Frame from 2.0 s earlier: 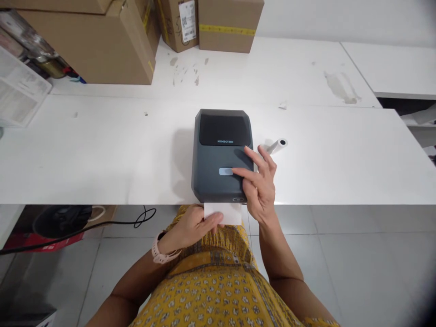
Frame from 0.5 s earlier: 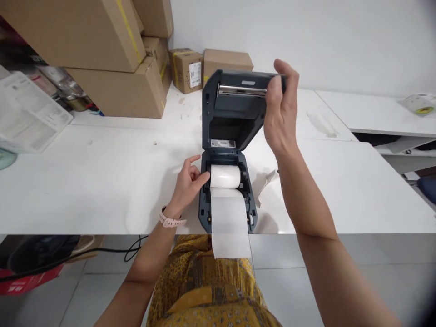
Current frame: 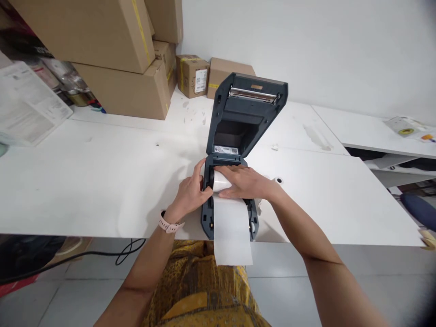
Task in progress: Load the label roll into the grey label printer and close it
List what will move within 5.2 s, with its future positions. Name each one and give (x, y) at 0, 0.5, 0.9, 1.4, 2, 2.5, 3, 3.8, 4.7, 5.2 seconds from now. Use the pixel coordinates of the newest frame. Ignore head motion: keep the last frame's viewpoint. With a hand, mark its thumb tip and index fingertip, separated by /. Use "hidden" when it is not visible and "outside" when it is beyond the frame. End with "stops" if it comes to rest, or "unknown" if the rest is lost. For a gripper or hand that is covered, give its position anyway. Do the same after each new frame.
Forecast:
large white label roll: (226, 180) (285, 173) (267, 164) (262, 167) stops
small white paper roll: (278, 182) (278, 182) (278, 182) (276, 183) (230, 190) stops
left hand: (207, 187)/(206, 159) (207, 187)/(205, 158) (207, 187)/(206, 159) (207, 186)/(208, 158) (212, 188)/(208, 161) (212, 187)/(207, 157) (221, 190)/(211, 158) (212, 192)/(232, 185) (234, 227)/(243, 210) (241, 270)/(246, 226)
right hand: (220, 195)/(214, 174) (297, 188)/(284, 136) (263, 169)/(261, 146) (277, 189)/(272, 176) (229, 197)/(218, 185) (222, 194)/(216, 188) (222, 192)/(220, 194) (233, 224)/(221, 211) (246, 253)/(234, 241) (323, 69)/(269, 70)

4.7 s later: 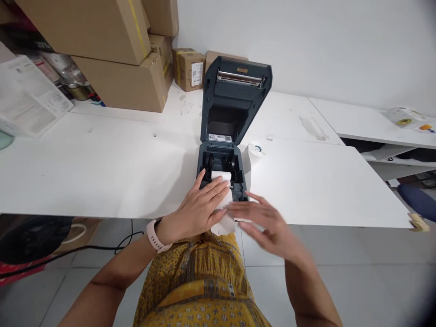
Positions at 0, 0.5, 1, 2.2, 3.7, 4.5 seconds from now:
grey label printer with hinged lid: (223, 145) (225, 143) (226, 173) (226, 184) (226, 155) (223, 147)
left hand: (225, 205)/(234, 190) (231, 240)/(235, 202) unknown
right hand: (235, 225)/(224, 214) (300, 50)/(255, 55) (254, 208)/(239, 184) (247, 210)/(230, 200) (275, 125)/(291, 82) (215, 175)/(201, 167)

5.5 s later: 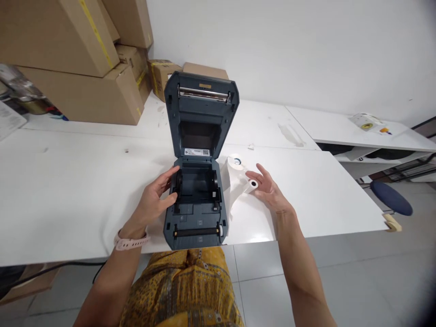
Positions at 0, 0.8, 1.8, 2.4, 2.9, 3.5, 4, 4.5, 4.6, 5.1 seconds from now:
grey label printer with hinged lid: (198, 163) (198, 163) (198, 163) (198, 163) (198, 163) (199, 157) (198, 196) (198, 196) (198, 196) (198, 200)
large white label roll: (235, 168) hidden (192, 187) (196, 187) stops
left hand: (182, 192)/(179, 168) (178, 194)/(179, 167) (174, 197)/(176, 165) (176, 196)/(181, 171) (207, 242)/(215, 218) (211, 274)/(216, 240) (186, 293)/(193, 291) (185, 217)/(170, 182) (185, 217)/(170, 183) (168, 261)/(170, 275)

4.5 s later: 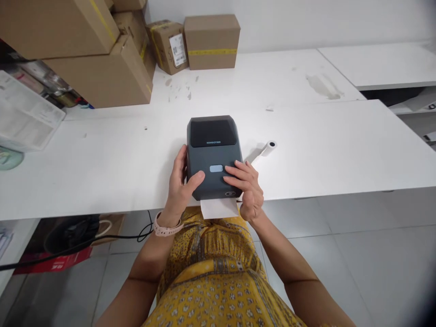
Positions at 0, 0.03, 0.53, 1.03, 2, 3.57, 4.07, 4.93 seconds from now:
grey label printer with hinged lid: (215, 158) (215, 158) (214, 159) (214, 159) (213, 159) (207, 127) stops
large white label roll: (212, 150) (212, 150) (212, 150) (212, 150) (212, 150) (212, 150) (209, 148) (250, 124)
left hand: (204, 171)/(186, 145) (204, 172)/(186, 145) (194, 208)/(197, 219) (221, 211)/(216, 225) unknown
right hand: (247, 192)/(222, 179) (247, 192)/(222, 179) (245, 188)/(224, 181) (238, 187)/(219, 177) (232, 196)/(228, 168) outside (202, 153)/(201, 139) (245, 131)/(247, 113)

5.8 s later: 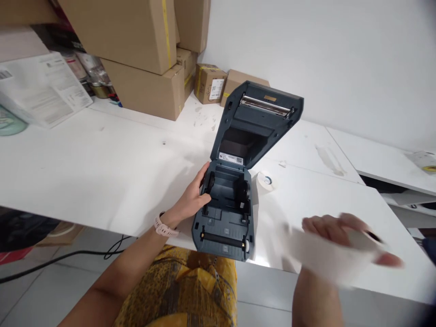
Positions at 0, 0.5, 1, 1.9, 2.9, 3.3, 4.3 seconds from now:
grey label printer with hinged lid: (230, 170) (230, 170) (230, 170) (230, 170) (230, 170) (230, 170) (230, 204)
small white paper roll: (361, 243) (228, 195) (227, 197) (226, 201) stops
left hand: (210, 196)/(209, 162) (211, 197)/(209, 163) (212, 196)/(211, 162) (216, 195)/(212, 162) (220, 193)/(214, 162) (221, 196)/(214, 162) (204, 213)/(201, 179)
right hand: (312, 244)/(285, 212) (220, 196)/(218, 187) (223, 198)/(219, 197) (234, 250)/(213, 231) (228, 262)/(211, 241) (227, 288)/(212, 249) (250, 243)/(241, 222)

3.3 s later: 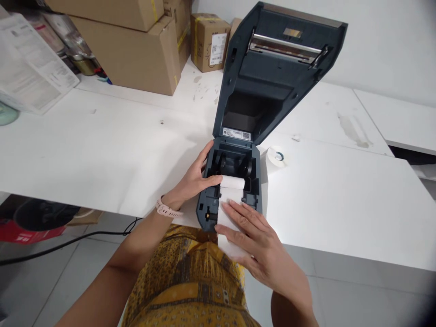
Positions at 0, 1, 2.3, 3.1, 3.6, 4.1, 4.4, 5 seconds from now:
grey label printer with hinged lid: (238, 143) (236, 185) (236, 195) (251, 186) (241, 144) stops
small white paper roll: (232, 183) (232, 183) (232, 183) (232, 183) (232, 183) (231, 180) (232, 181) (305, 181)
left hand: (226, 177)/(216, 139) (206, 196)/(201, 158) (221, 249)/(221, 258) (187, 168)/(192, 136) (226, 174)/(216, 138) (224, 173)/(215, 135) (214, 173)/(210, 130) (217, 171)/(212, 134)
right hand: (234, 267)/(218, 231) (259, 224)/(248, 204) (246, 225)/(239, 204) (300, 237)/(342, 156) (315, 37)/outside (220, 177)/(225, 179) (228, 185)/(217, 175) (305, 187)/(312, 180)

